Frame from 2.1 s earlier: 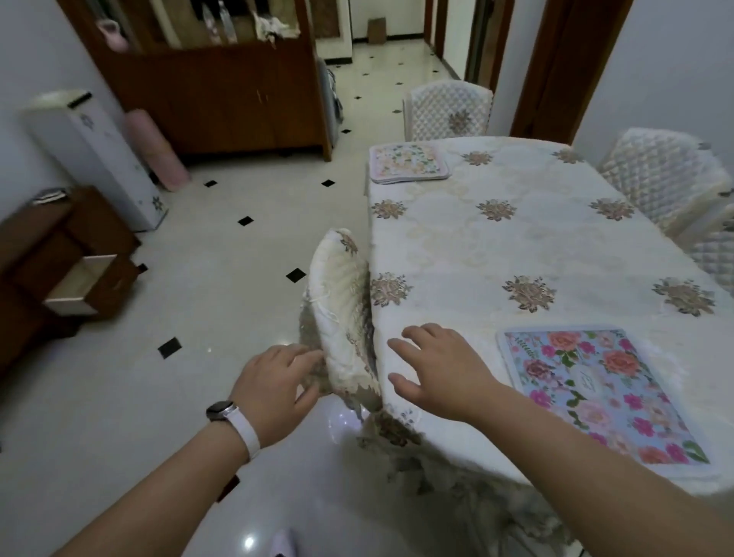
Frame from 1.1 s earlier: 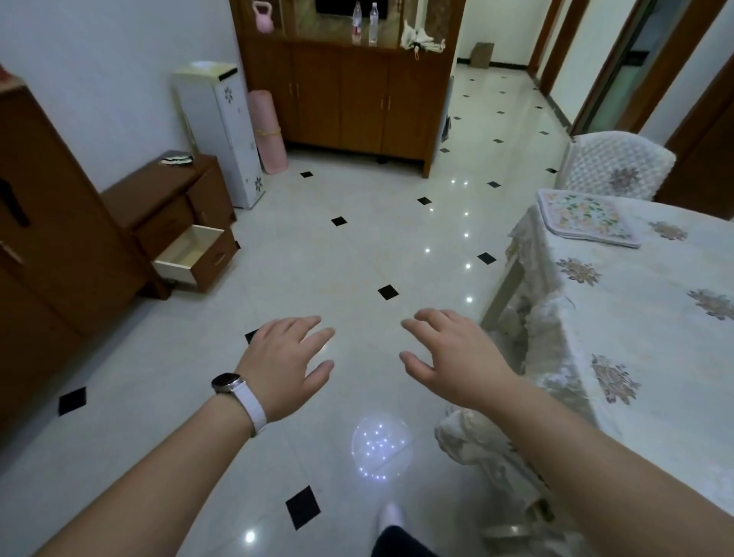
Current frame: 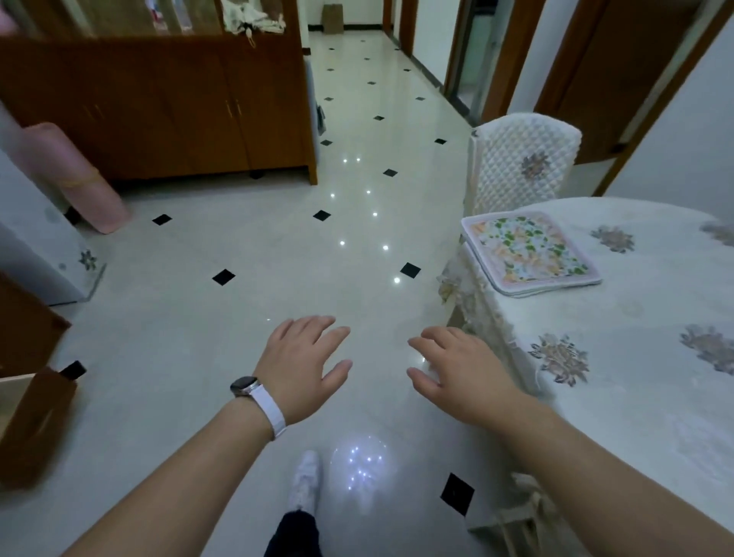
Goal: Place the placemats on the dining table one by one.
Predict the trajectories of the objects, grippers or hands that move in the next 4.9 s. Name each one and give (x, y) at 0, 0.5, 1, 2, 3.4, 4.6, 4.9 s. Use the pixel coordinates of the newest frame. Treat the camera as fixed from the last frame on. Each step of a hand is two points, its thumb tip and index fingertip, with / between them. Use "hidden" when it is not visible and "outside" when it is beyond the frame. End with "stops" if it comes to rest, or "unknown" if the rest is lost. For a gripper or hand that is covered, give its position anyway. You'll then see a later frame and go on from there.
green-leaf and peach floral placemat: (529, 249) (529, 249) (529, 249) (520, 248) (520, 233) (457, 159) (432, 133)
left hand: (344, 363)/(340, 338) (358, 221)/(365, 214) (430, 204)/(432, 204) (496, 208)/(508, 207) (510, 192)/(516, 194) (432, 131)/(435, 131) (408, 110)/(411, 107)
right hand: (414, 372)/(417, 350) (410, 241)/(425, 238) (474, 235)/(485, 239) (524, 256)/(520, 258) (541, 234)/(543, 232) (487, 155)/(485, 153) (457, 122)/(455, 120)

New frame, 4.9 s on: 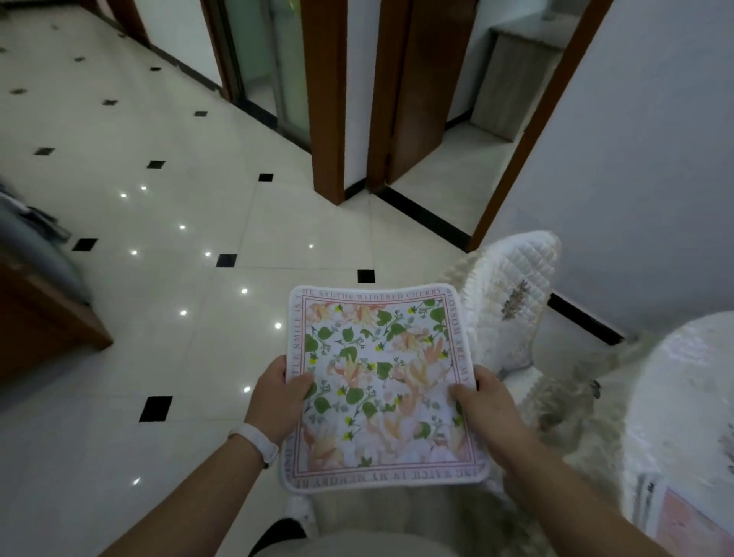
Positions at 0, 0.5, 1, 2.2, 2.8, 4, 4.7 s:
green-leaf and peach floral placemat: (382, 385) (340, 274) (389, 180) (549, 148) (686, 164) outside outside
left hand: (310, 373)/(314, 363) (289, 273)/(292, 267) (348, 172)/(352, 168) (531, 135)/(540, 132) (668, 146)/(681, 144) outside outside
right hand: (456, 388)/(445, 377) (399, 286)/(392, 276) (433, 201)/(431, 198) (570, 173)/(571, 170) (704, 193)/(709, 195) outside outside

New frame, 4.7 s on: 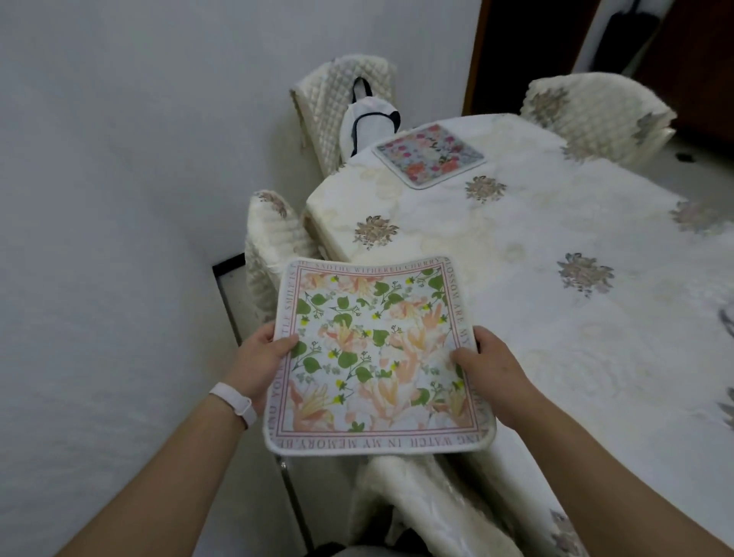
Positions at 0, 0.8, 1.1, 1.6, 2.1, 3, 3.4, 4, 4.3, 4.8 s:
green-leaf and peach floral placemat: (375, 349) (385, 242) (381, 225) (389, 227) stops
left hand: (296, 337)/(302, 326) (353, 208)/(359, 206) (359, 195)/(365, 194) (372, 198)/(376, 199) (380, 212)/(390, 202) (395, 210)/(407, 197) (366, 236)/(383, 222) (341, 234)/(362, 222) (342, 232)/(349, 233) (387, 254)/(404, 254)
right hand: (458, 350)/(446, 337) (425, 273)/(426, 264) (408, 251)/(411, 247) (407, 256)/(411, 253) (400, 246)/(420, 242) (422, 226)/(446, 222) (373, 246)/(395, 234) (371, 281)/(398, 269) (384, 288)/(406, 286) (423, 295)/(439, 293)

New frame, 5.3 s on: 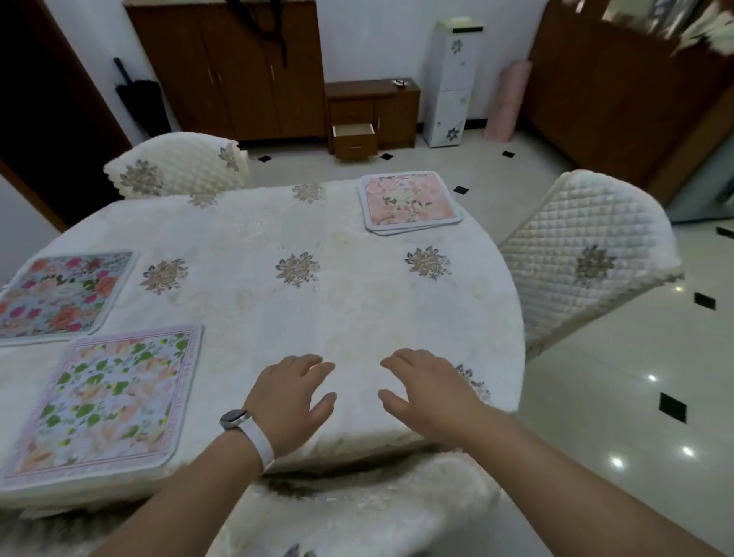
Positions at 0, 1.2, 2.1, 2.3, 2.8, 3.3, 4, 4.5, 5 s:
left hand: (329, 396)/(326, 376) (594, 337)/(581, 321) outside outside outside outside/(729, 148) (626, 117)/(610, 121) (549, 96)/(535, 101) (493, 89)/(481, 94)
right hand: (380, 386)/(380, 355) (665, 344)/(655, 331) outside outside outside outside (654, 106)/(643, 107) (576, 74)/(563, 80) (503, 70)/(493, 73)

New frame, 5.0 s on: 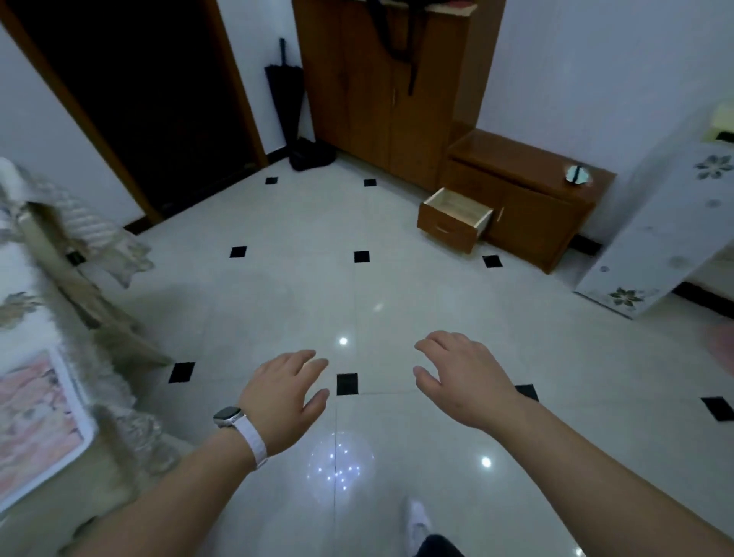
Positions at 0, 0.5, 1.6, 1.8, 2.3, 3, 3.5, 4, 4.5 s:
pink floral placemat: (32, 425) (32, 425) (4, 446) (12, 449) (10, 453) (12, 412) (1, 331) (13, 229) outside
left hand: (321, 393)/(317, 372) (181, 361)/(171, 355) outside outside outside outside outside outside outside
right hand: (416, 365)/(416, 342) (252, 307)/(248, 297) outside outside outside outside outside (17, 172)/(10, 171) (1, 147)/outside

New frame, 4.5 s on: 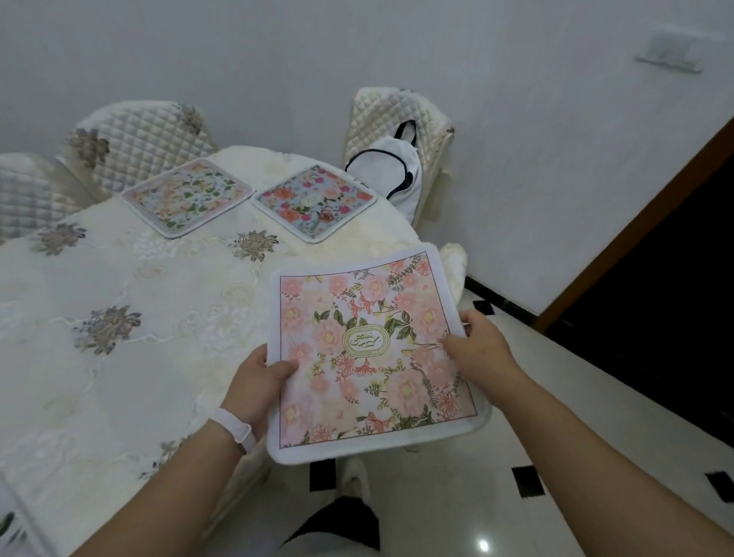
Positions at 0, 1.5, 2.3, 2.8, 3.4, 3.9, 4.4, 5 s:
pink floral placemat: (367, 348) (305, 309) (304, 318) stops
left hand: (294, 364)/(298, 352) (270, 338)/(262, 338) (289, 309)/(273, 295) (256, 283)/(240, 273) (282, 316)/(251, 306) (336, 343)/(302, 332) (280, 293)/(262, 282) (256, 333)/(222, 329)
right hand: (446, 332)/(446, 318) (342, 270)/(340, 269) (295, 311)/(281, 297) (263, 282)/(252, 267) (322, 291)/(312, 269) (339, 333)/(319, 317) (284, 291)/(270, 278) (323, 281)/(325, 261)

